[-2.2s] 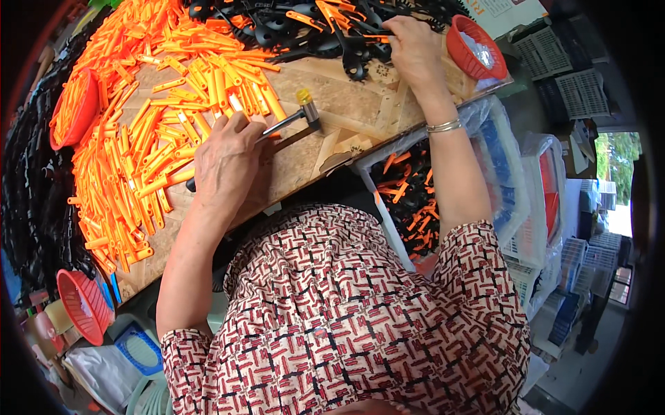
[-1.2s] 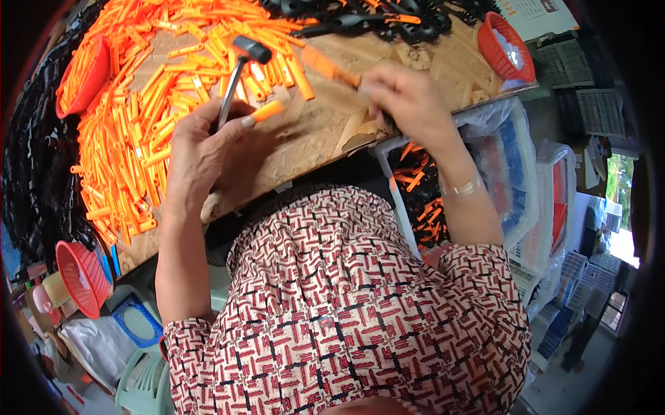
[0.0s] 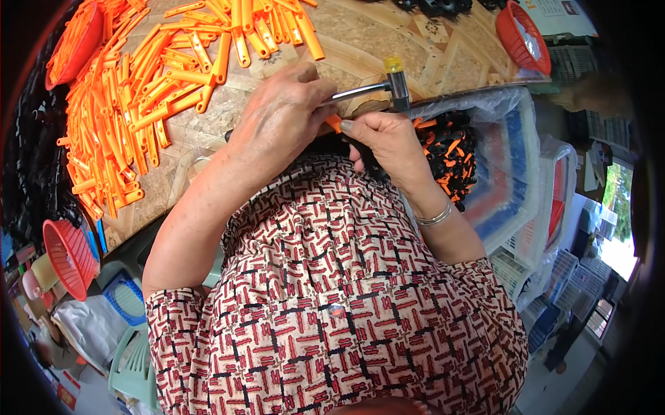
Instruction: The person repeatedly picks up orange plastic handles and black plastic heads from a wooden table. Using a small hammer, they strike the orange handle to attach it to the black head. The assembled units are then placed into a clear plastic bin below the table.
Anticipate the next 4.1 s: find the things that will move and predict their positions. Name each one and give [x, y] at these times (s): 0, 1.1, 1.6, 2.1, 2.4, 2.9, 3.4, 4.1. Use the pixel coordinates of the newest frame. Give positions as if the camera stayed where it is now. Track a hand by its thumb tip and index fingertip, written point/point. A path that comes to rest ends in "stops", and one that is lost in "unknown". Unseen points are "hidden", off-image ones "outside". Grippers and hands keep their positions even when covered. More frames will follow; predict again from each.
small hammer with yellow and black head: [359, 92] [296, 130] [247, 92] [258, 105] [264, 102] [266, 103] [241, 39] [144, 50]
black utensil with orange handle: [351, 135] [339, 141] hidden hidden hidden hidden hidden hidden
orange handle half: [331, 120] [308, 111] hidden hidden hidden hidden hidden hidden
black pasta server with orange handle: hidden hidden outside outside outside outside outside [301, 14]
left hand: [329, 110]/[323, 101] [255, 165]/[279, 131] [221, 130]/[225, 96] [237, 136]/[240, 102] [239, 134]/[242, 100] [241, 132]/[245, 101] [235, 65]/[243, 32] [143, 67]/[142, 53]
right hand: [341, 124]/[344, 142] [335, 137]/[334, 147] [424, 15]/outside [414, 4]/outside outside outside outside outside

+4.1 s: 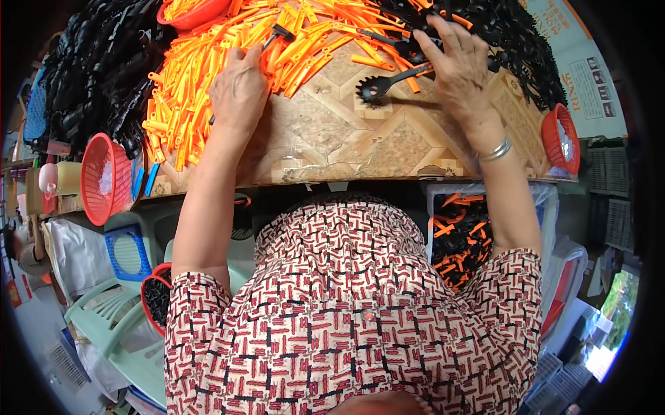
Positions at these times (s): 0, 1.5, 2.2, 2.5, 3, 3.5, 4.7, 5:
small hammer with yellow and black head: [266, 46] [361, 127] [395, 133] [400, 135] [407, 135] [405, 129] [395, 146] [360, 118]
black pasta server with orange handle: [400, 78] [417, 124] [406, 182] [403, 188] [406, 183] [406, 184] [403, 180] [448, 205]
orange handle half: hidden [356, 147] [397, 165] [395, 163] [398, 162] [395, 159] [393, 152] [430, 184]
left hand: [262, 59]/[262, 47] [344, 133]/[353, 120] [378, 150]/[384, 144] [385, 147]/[383, 141] [389, 142]/[390, 132] [386, 137]/[389, 123] [352, 161]/[385, 142] [329, 142]/[343, 114]
right hand: [437, 51]/[418, 31] [414, 120]/[421, 116] [395, 196]/[413, 172] [401, 193]/[404, 168] [407, 185]/[405, 172] [410, 174]/[410, 176] [406, 174]/[411, 170] [447, 200]/[447, 198]

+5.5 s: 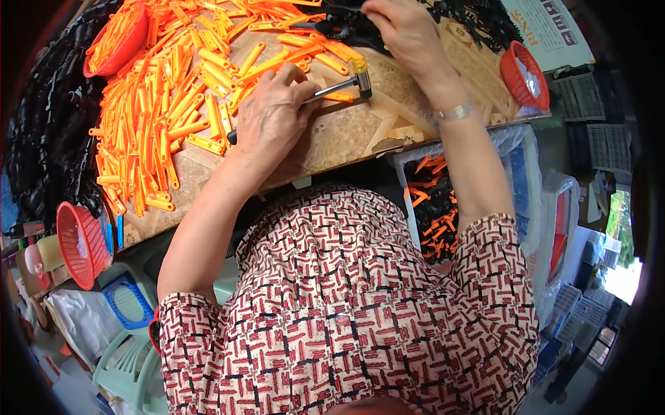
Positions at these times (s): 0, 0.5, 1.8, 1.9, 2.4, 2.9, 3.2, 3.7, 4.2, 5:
small hammer with yellow and black head: [330, 89] [316, 68] [372, 121] [373, 124] [337, 126] [326, 129] [280, 93] [244, 85] [294, 82] [345, 91]
black utensil with orange handle: hidden hidden [378, 163] [376, 163] [371, 161] [425, 173] hidden hidden hidden hidden
orange handle half: [330, 95] [319, 83] [358, 145] [358, 145] [353, 140] [400, 156] hidden hidden hidden hidden
black utensil with orange handle: hidden hidden hidden hidden hidden hidden hidden hidden [402, 138] [374, 162]
orange handle half: hidden hidden [270, 111] [270, 111] [270, 111] [270, 111] [270, 111] [270, 111] [287, 100] [367, 133]
left hand: [317, 101]/[312, 91] [298, 90]/[295, 83] [348, 130]/[340, 123] [349, 133]/[344, 123] [281, 156]/[314, 128] [284, 162]/[307, 130] [271, 127]/[271, 102] [245, 113]/[240, 107] [282, 104]/[271, 102] [364, 120]/[354, 119]
right hand: [375, 23]/[367, 10] outside [372, 159]/[373, 175] [373, 156]/[375, 176] [368, 156]/[370, 175] [423, 177]/[423, 184] [437, 72]/[438, 64] [332, 6]/[330, 6] [404, 145]/[402, 131] [362, 171]/[370, 177]

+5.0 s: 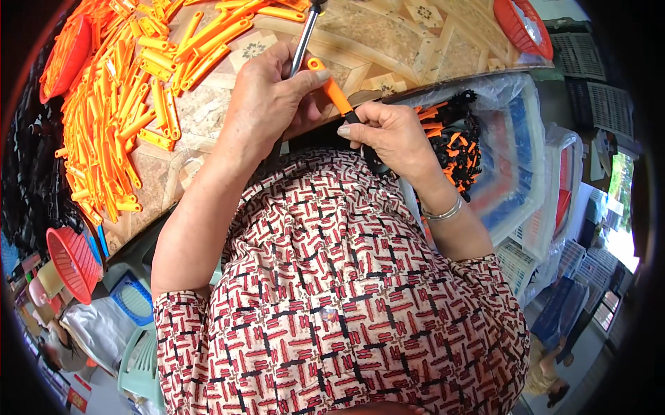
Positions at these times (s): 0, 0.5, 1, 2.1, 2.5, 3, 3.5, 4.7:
small hammer with yellow and black head: [303, 41] [291, 37] [296, 82] [148, 88] [218, 45] [259, 36] [361, 87] [275, 14]
black utensil with orange handle: hidden hidden hidden hidden outside [356, 117] [358, 117] [353, 116]
orange handle half: hidden hidden hidden hidden [219, 56] [269, 70] [340, 104] [327, 89]
left hand: [330, 72]/[319, 72] [293, 70]/[288, 61] [260, 126]/[280, 90] [171, 98]/[171, 86] [213, 71]/[205, 57] [255, 73]/[255, 72] [335, 100]/[329, 87] [266, 68]/[265, 47]
right hand: [339, 130]/[350, 135] [343, 109]/[346, 133] [342, 116]/[346, 133] outside outside [359, 126]/[357, 132] [358, 120]/[361, 136] [350, 105]/[348, 132]

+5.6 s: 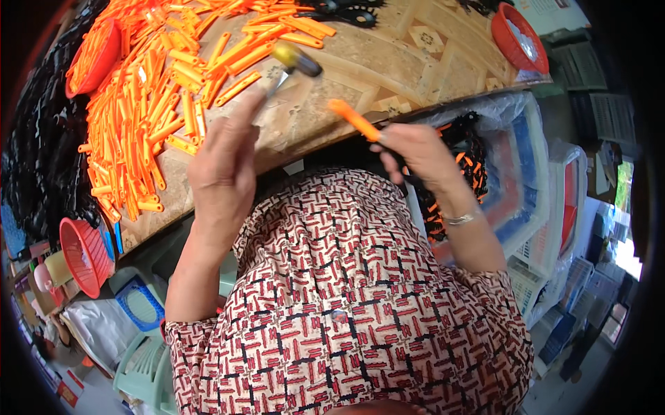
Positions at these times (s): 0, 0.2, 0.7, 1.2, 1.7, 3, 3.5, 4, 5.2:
small hammer with yellow and black head: [279, 83] [199, 89] [234, 66] [242, 59] [257, 77] [273, 68] [362, 103] [368, 102] [343, 116]
black utensil with orange handle: [382, 141] [453, 160] hidden hidden hidden hidden hidden hidden hidden
orange handle half: [354, 119] [435, 151] hidden hidden hidden hidden hidden hidden hidden
black utensil head without handle: hidden hidden hidden [342, 20] [359, 49] [369, 20] stops
black utensil with orange handle: hidden hidden hidden hidden hidden [386, 111] [373, 136] [374, 140] [365, 137]
orange handle half: [238, 88] [238, 88] [246, 85] [254, 78] [262, 94] [280, 89] [348, 124] [357, 124] [347, 109]
left hand: [249, 132]/[255, 91] [209, 124]/[193, 97] [235, 86]/[229, 83] [241, 86]/[233, 87] [252, 106]/[242, 94] [265, 96]/[259, 92] [338, 121]/[335, 106] [346, 112]/[343, 92] [297, 150]/[324, 119]
right hand: [380, 134]/[378, 152] [463, 142]/[463, 142] [321, 6]/[326, 3] [349, 21]/[348, 13] [363, 58]/[363, 52] [391, 124]/[392, 106] [368, 150]/[377, 144] [364, 139]/[375, 153] [360, 133]/[360, 151]

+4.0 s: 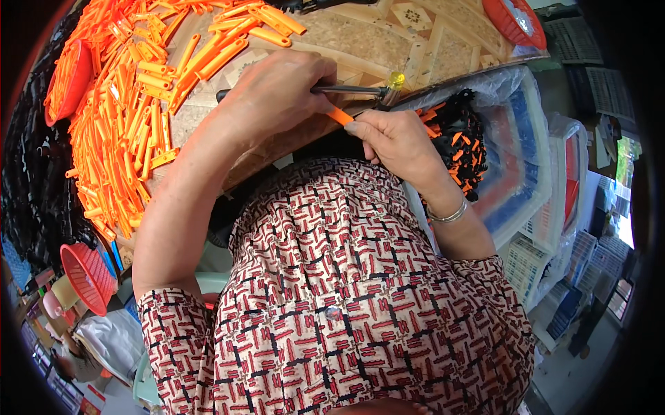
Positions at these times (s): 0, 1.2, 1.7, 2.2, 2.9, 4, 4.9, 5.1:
small hammer with yellow and black head: [348, 89] [319, 109] [249, 96] [195, 60] [258, 16] [280, 56] [291, 58] [290, 59]
orange handle half: [338, 114] [326, 98] hidden hidden hidden hidden hidden hidden
black spoon with orange handle: hidden hidden hidden hidden [355, 130] [334, 133] stops
left hand: [325, 103]/[320, 81] [274, 151]/[298, 115] [239, 129]/[235, 105] [199, 90]/[195, 84] [245, 39]/[239, 27] [303, 89]/[301, 88] stops
right hand: [347, 129]/[362, 142] [343, 123]/[345, 141] [460, 53]/[460, 51] outside [362, 142]/[366, 143] [335, 137]/[337, 146] [329, 127]/[334, 141] [330, 125]/[333, 144]

